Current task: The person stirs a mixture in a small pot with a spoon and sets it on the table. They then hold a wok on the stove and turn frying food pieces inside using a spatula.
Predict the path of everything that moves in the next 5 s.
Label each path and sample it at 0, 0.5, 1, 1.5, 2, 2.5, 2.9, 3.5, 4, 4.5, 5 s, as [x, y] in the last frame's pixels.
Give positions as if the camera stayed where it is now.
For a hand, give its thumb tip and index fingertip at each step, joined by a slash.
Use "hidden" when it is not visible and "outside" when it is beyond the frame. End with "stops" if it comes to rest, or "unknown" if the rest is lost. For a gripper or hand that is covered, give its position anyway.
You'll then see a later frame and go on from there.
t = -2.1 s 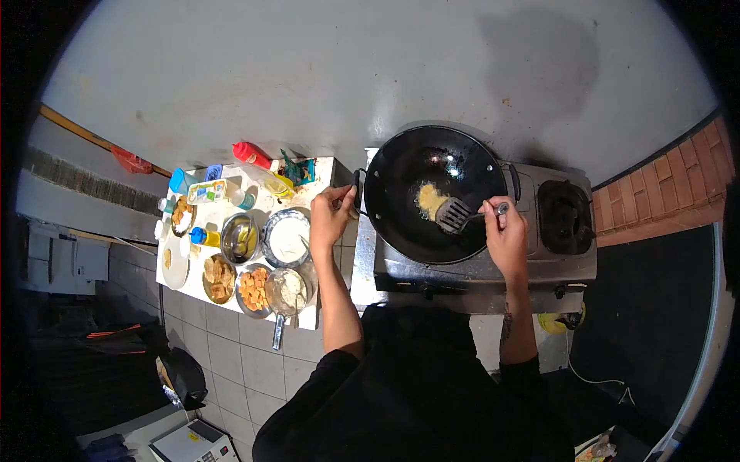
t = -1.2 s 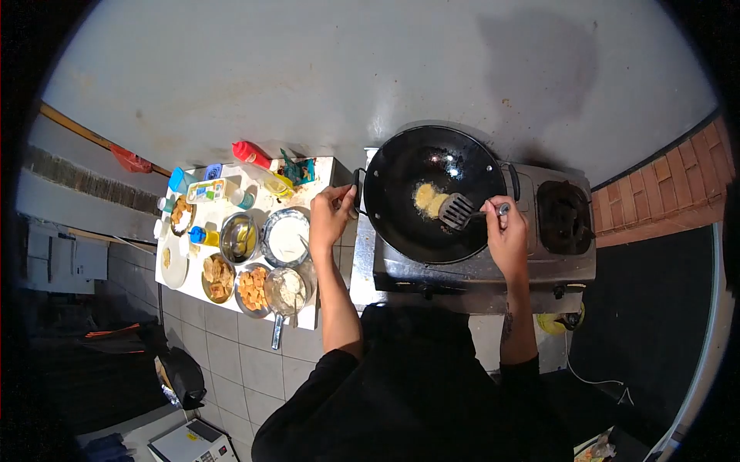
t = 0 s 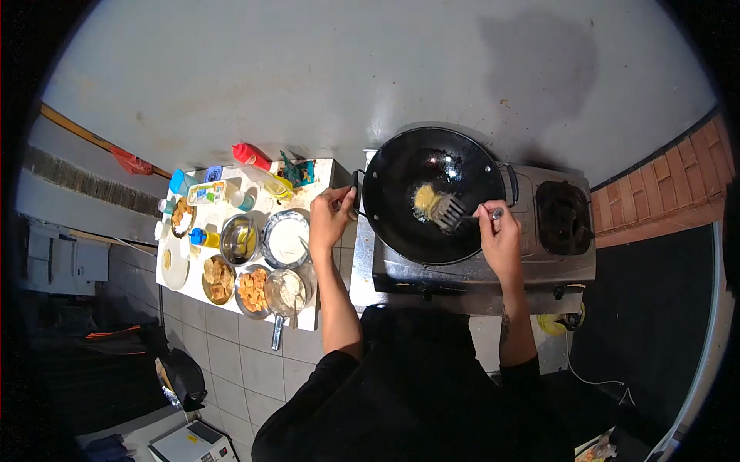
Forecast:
slotted spatula: [461, 214] [471, 208] [463, 217] [466, 214] [468, 220] [476, 210] [478, 216] [471, 214] stops
right hand: [481, 210]/[483, 212] [492, 208]/[494, 207] [485, 213]/[487, 213] [484, 211]/[487, 211] [487, 207]/[490, 209] [499, 212]/[499, 211] [491, 215]/[494, 214] [480, 213]/[486, 211] [480, 215]/[485, 212] [477, 216]/[483, 212] [482, 212]/[486, 210]

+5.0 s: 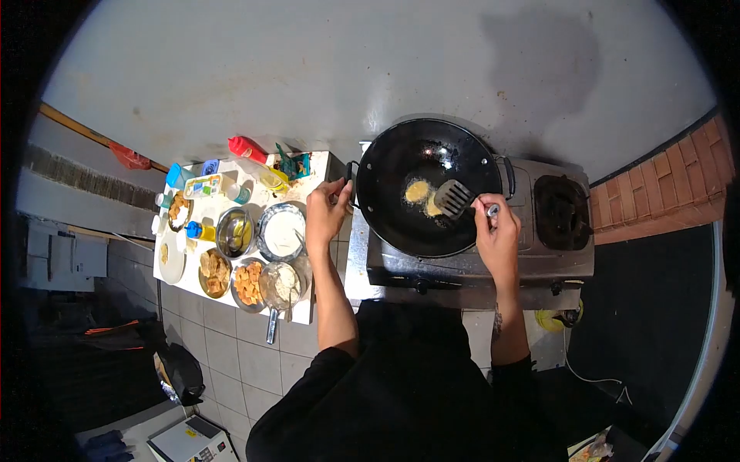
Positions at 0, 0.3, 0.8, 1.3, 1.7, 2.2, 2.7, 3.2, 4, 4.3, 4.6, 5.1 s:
slotted spatula: [466, 203] [457, 210] [445, 201] [431, 178] [439, 175] [448, 196] [436, 187] [426, 171] [446, 193] [437, 184] [427, 178] [430, 173]
battered golden food piece: [417, 191] [417, 191] [417, 192] [398, 173] [415, 190] [415, 190] [414, 188] [404, 190] [414, 191] [406, 182] [389, 174] [410, 190]
right hand: [476, 204]/[480, 202] [474, 203]/[478, 202] [450, 191]/[458, 193] [443, 170]/[450, 171] [456, 168]/[459, 168] [462, 186]/[466, 187] [441, 167]/[449, 170] [440, 159]/[444, 160] [456, 172]/[461, 176] [441, 168]/[448, 171] [438, 166]/[441, 166] [448, 165]/[450, 165]

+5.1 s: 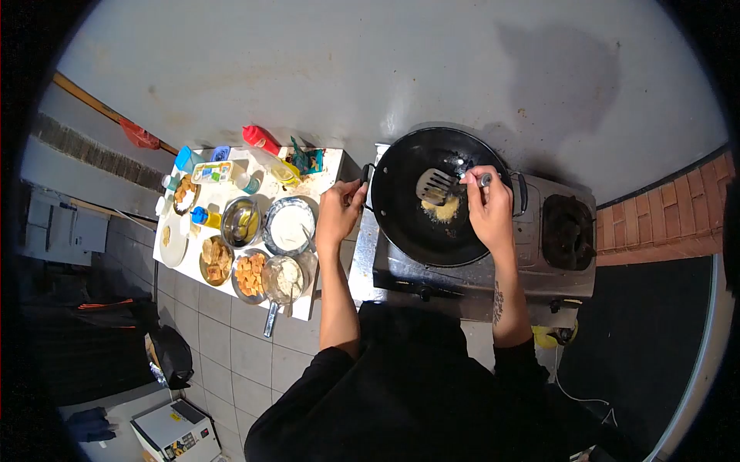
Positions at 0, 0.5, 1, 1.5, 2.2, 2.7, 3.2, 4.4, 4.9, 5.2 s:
slotted spatula: [450, 185] [466, 209] [469, 199] [471, 181] [462, 197] [451, 205] [474, 192] [470, 211] [467, 205] [479, 209]
battered golden food piece: [430, 204] [430, 204] [430, 204] [430, 204] [418, 216] [420, 213] [432, 203] stops
right hand: [469, 179]/[470, 178] [478, 186]/[482, 192] [484, 180]/[488, 184] [483, 174]/[485, 175] [490, 192]/[487, 192] [479, 203]/[478, 202] [491, 192]/[489, 190] [488, 215]/[490, 212] [486, 207]/[487, 205] [505, 209]/[504, 208]

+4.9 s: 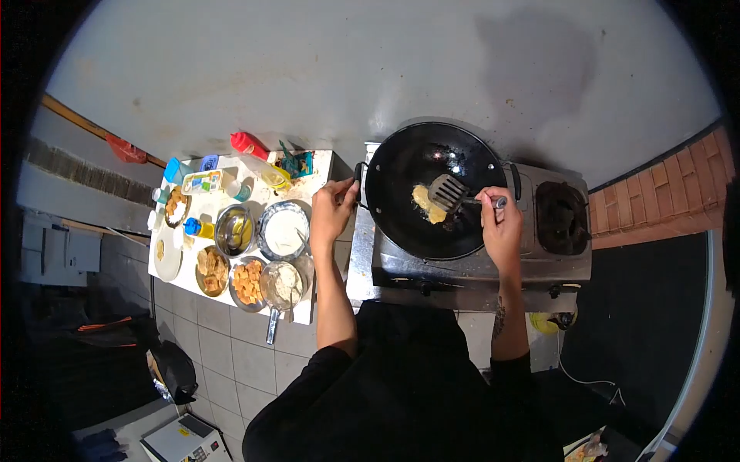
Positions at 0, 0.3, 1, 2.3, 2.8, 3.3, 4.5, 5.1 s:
slotted spatula: [462, 198] [474, 200] [470, 188] [467, 208] [488, 210] [453, 203] [461, 210] [454, 223]
battered golden food piece: [436, 213] [436, 213] [436, 213] [426, 218] [428, 202] [428, 202] [434, 205] [417, 211]
right hand: [482, 198]/[482, 196] [500, 199]/[499, 198] [490, 191]/[489, 189] [493, 225]/[494, 221] [506, 221]/[509, 217] [472, 206]/[473, 203] [493, 210]/[490, 210] [494, 222]/[487, 224]

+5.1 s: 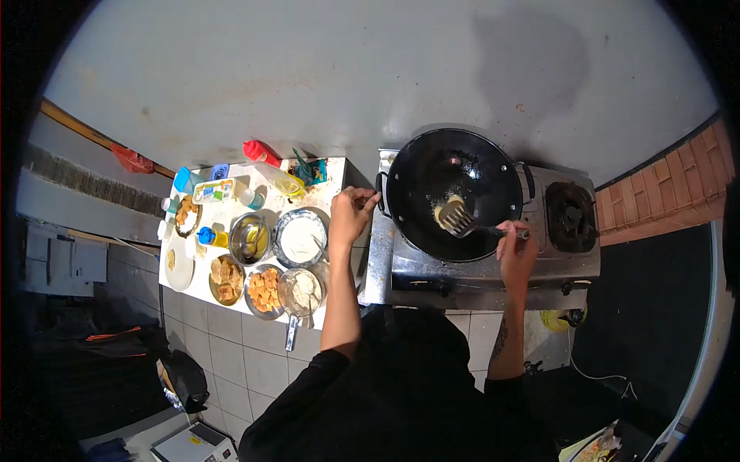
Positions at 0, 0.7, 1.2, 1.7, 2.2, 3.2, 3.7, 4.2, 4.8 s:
battered golden food piece: [453, 203] [442, 197] [443, 207] [433, 189] [440, 195] [441, 206] [439, 202] [441, 194] [447, 200]
battered golden food piece: [443, 215] [443, 216] [456, 223] [448, 211] [450, 211] [461, 211] [454, 214] stops
right hand: [512, 224]/[505, 226] [504, 221]/[498, 223] [518, 227]/[514, 225] [500, 220]/[494, 219] [498, 215]/[492, 217] [516, 219]/[510, 220] [505, 219]/[499, 220] [500, 212]/[496, 214] [506, 217]/[500, 220]

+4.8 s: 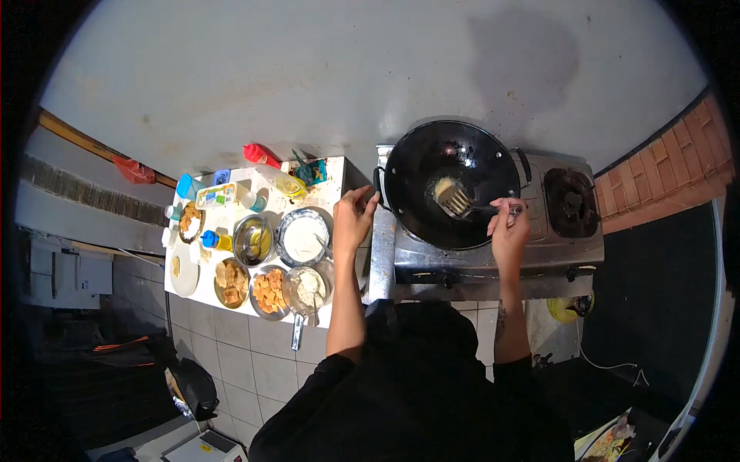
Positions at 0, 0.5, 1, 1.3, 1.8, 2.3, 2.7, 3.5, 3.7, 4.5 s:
slotted spatula: [472, 206] [478, 203] [479, 194] [472, 197] [458, 185] [487, 185] [474, 197] [454, 187] [443, 188] [464, 196]
battered golden food piece: [444, 187] [441, 188] [441, 188] [440, 188] [419, 176] [439, 190] [439, 190] [415, 179] [419, 188] [434, 190]
battered golden food piece: [454, 202] [459, 191] [461, 166] [447, 170] stops
left hand: [377, 196]/[369, 188] [377, 193]/[370, 186] [376, 187]/[370, 182] [376, 187]/[369, 183] [372, 189]/[365, 185] [365, 188]/[359, 184] [373, 186]/[366, 182] stops
right hand: [504, 200]/[498, 204] [500, 203]/[499, 203] [486, 203]/[488, 198] [480, 202]/[483, 198] [473, 191]/[474, 188] [501, 188]/[501, 187] [481, 203]/[484, 199] [468, 204]/[471, 198] [459, 200]/[460, 195] [485, 197]/[486, 197]

